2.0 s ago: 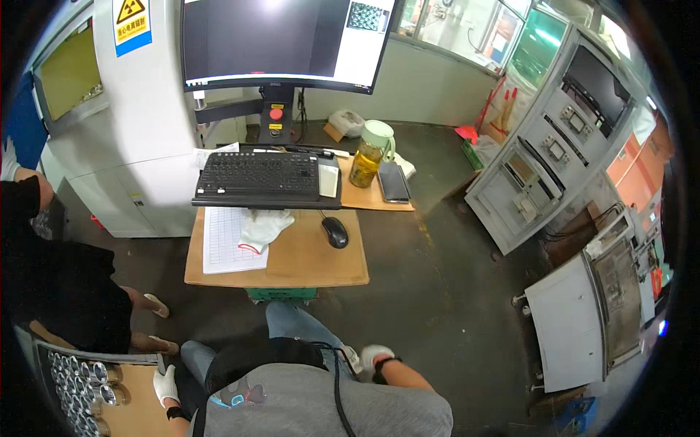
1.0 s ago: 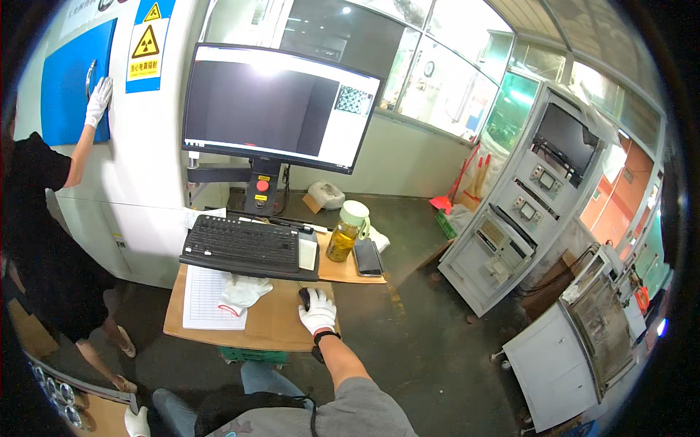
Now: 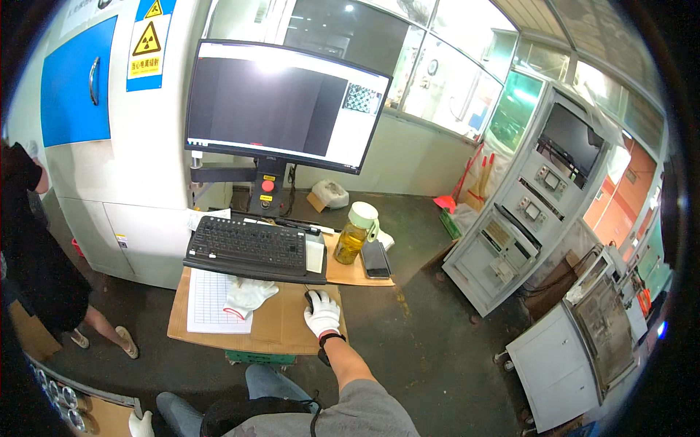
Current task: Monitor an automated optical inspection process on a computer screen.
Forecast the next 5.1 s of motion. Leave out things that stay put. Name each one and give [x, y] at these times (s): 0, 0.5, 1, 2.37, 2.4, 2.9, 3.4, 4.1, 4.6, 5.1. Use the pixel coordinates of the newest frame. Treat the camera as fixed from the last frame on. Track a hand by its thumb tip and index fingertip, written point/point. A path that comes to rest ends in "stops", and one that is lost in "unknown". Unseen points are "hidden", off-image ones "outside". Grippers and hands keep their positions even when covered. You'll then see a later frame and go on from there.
black computer mouse: [311, 300] [310, 300] [310, 300] [305, 300] [305, 299] [304, 304] [315, 325] [312, 321] [312, 303] [316, 311]
left hand: [148, 416]/[139, 405] [150, 424]/[139, 411] [152, 419]/[139, 410] [148, 366]/[135, 352] [156, 356]/[142, 341] [179, 320]/[168, 311] [182, 318]/[174, 306] [184, 321]/[173, 311] [182, 319]/[173, 309] [182, 335]/[172, 324]
right hand: [309, 308]/[312, 292] [308, 307]/[309, 292] [308, 307]/[309, 293] [305, 308]/[309, 292] [304, 308]/[308, 291] [302, 310]/[306, 294] [308, 318]/[314, 314] [306, 316]/[313, 310] [306, 310]/[315, 293] [309, 319]/[318, 301]

